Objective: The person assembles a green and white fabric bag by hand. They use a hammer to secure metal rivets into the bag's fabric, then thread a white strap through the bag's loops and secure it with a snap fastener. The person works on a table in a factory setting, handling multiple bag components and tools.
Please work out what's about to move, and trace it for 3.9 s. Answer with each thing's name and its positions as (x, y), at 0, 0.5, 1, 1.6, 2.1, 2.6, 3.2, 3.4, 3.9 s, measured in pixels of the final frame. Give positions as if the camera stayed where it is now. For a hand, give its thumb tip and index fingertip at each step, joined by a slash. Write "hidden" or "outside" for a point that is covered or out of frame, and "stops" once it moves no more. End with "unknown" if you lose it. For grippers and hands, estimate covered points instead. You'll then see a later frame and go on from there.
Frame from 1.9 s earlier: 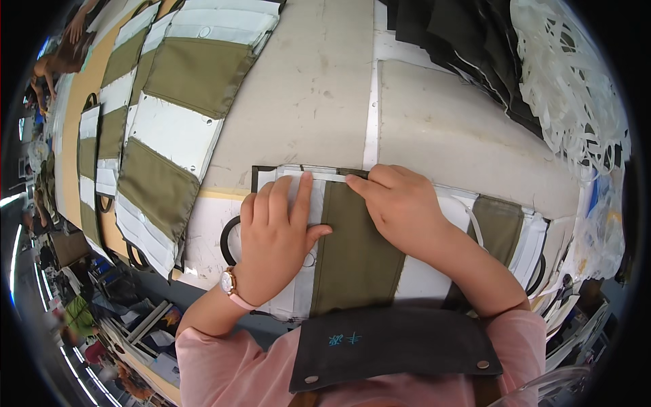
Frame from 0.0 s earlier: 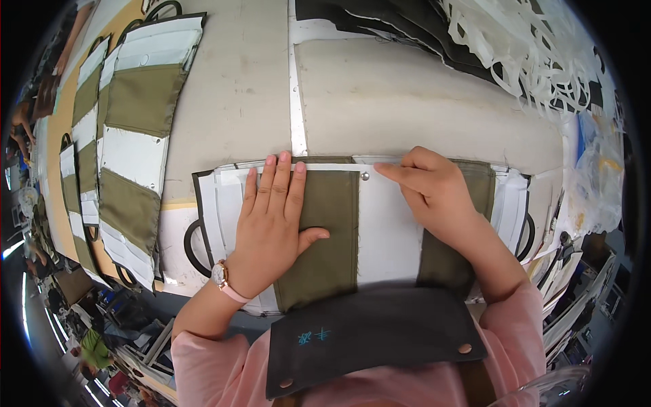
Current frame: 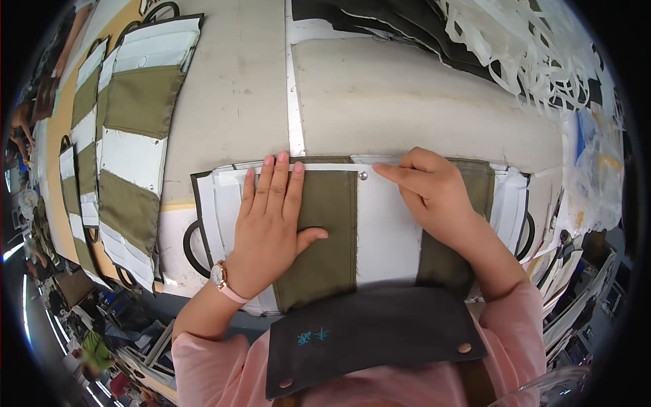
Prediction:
white tape strip: (368, 167) (368, 167) (379, 165) (392, 161) (389, 161) (414, 166) stops
right hand: (406, 181)/(378, 168) (400, 179)/(378, 166) (417, 185)/(396, 169) (438, 178)/(420, 163) (435, 180)/(421, 168) (456, 172)/(456, 155) (453, 167)/(463, 174) (452, 167)/(462, 173) (454, 167)/(468, 174)

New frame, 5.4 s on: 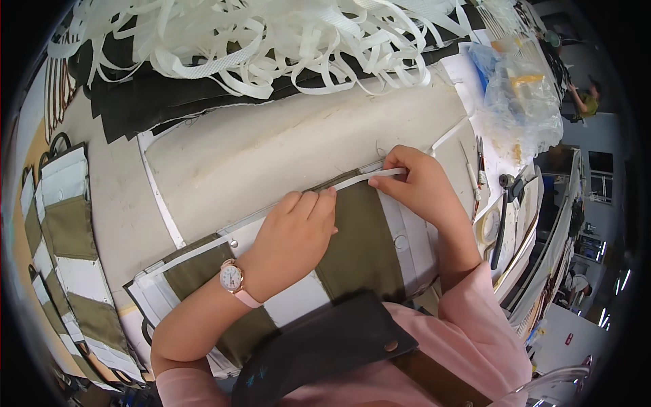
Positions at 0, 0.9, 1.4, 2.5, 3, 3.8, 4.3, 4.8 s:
green and white fabric bag: (290, 280) (290, 280) (290, 280) (290, 280) (290, 280) (267, 289) (265, 293) (252, 298)
white tape strip: (267, 221) (267, 216) (269, 218) (236, 232) (167, 276) (162, 284) stops
left hand: (328, 232)/(339, 195) (346, 207)/(359, 177) (351, 207)/(368, 176) (303, 257)/(309, 206) (197, 298)/(164, 270) (180, 301)/(158, 279) (171, 300)/(156, 282) (152, 294)/(137, 280)
right hand: (378, 177)/(392, 173) (397, 175)/(407, 176) (398, 164)/(405, 167) (408, 185)/(390, 166) (240, 255)/(205, 247) (170, 265)/(160, 265) (172, 267)/(158, 268) (174, 279)/(150, 273)

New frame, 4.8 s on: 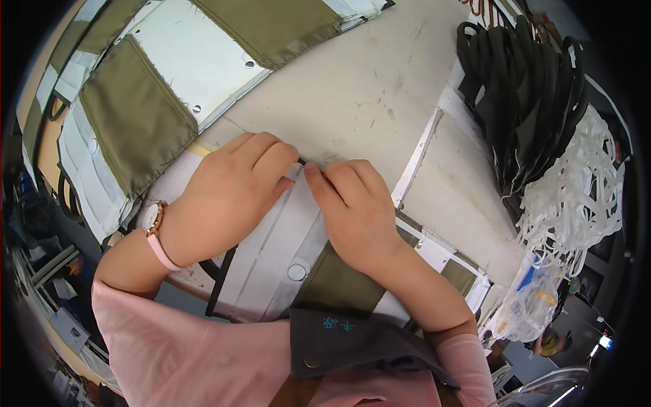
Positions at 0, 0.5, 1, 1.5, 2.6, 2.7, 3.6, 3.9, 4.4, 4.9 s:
left hand: (279, 185)/(294, 157) (276, 200)/(295, 168) (292, 229)/(319, 183) (292, 226)/(321, 182) (297, 222)/(337, 190) (299, 225)/(341, 195) (302, 209)/(327, 185) (310, 230)/(335, 209) (315, 229)/(354, 204) (311, 221)/(348, 197)
right hand: (323, 202)/(314, 169) (317, 195)/(313, 174) (342, 190)/(347, 181) (347, 204)/(338, 187) (362, 201)/(366, 194) (361, 197)/(364, 192) (355, 215)/(356, 203) (373, 219)/(371, 204) (378, 219)/(382, 211) (373, 236)/(373, 219)

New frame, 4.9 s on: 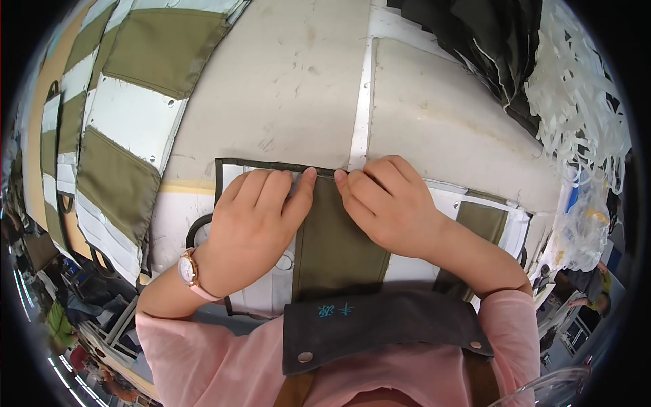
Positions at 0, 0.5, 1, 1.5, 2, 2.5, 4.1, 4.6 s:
left hand: (285, 208)/(309, 173) (308, 217)/(340, 186) (312, 212)/(346, 181) (305, 206)/(322, 171) (317, 214)/(318, 177) (311, 213)/(311, 184) (331, 218)/(351, 179) (298, 211)/(289, 169)
right hand: (359, 201)/(350, 185) (382, 181)/(382, 171) (386, 195)/(375, 185) (386, 202)/(362, 179) (386, 210)/(368, 182) (348, 207)/(332, 182) (397, 209)/(383, 183) (373, 209)/(357, 185)

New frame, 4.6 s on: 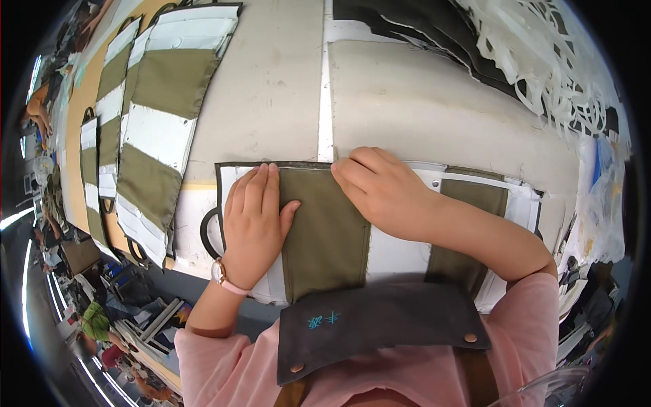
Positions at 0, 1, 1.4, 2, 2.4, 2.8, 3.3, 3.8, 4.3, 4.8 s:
green and white fabric bag: (401, 242) (391, 225) (392, 226) (386, 229) (394, 235) (391, 231) (383, 227) (378, 225) (376, 236) (395, 233)
left hand: (290, 201)/(275, 165) (298, 202)/(281, 164) (300, 200)/(280, 167) (296, 200)/(277, 168) (290, 198)/(271, 168) (292, 194)/(271, 168) (288, 195)/(271, 170) (286, 196)/(272, 170) (273, 188)/(256, 153) (294, 192)/(278, 159)
right hand: (354, 195)/(335, 173) (333, 187)/(320, 178) (334, 188)/(321, 179) (348, 191)/(337, 180) (344, 194)/(334, 182) (323, 192)/(312, 179) (307, 187)/(294, 176) (312, 183)/(299, 173) (304, 213)/(289, 184) (331, 193)/(322, 182)

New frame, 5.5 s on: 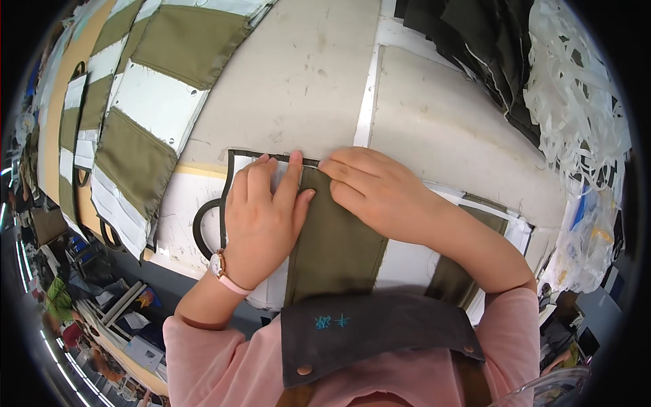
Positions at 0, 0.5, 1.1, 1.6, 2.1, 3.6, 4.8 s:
green and white fabric bag: (412, 249) (413, 250) (408, 255) (394, 225) (373, 195) (398, 229) (412, 246)
left hand: (301, 191)/(299, 154) (299, 191)/(300, 153) (287, 176)/(291, 146) (285, 157)/(284, 130) (283, 140)/(274, 125) (283, 148)/(287, 128) (339, 203)/(339, 164)
right hand: (353, 202)/(348, 191) (361, 207)/(359, 197) (367, 216)/(370, 207) (402, 314)/(394, 305) (368, 284)/(369, 274) (392, 333)/(395, 323) (380, 158)/(378, 147)

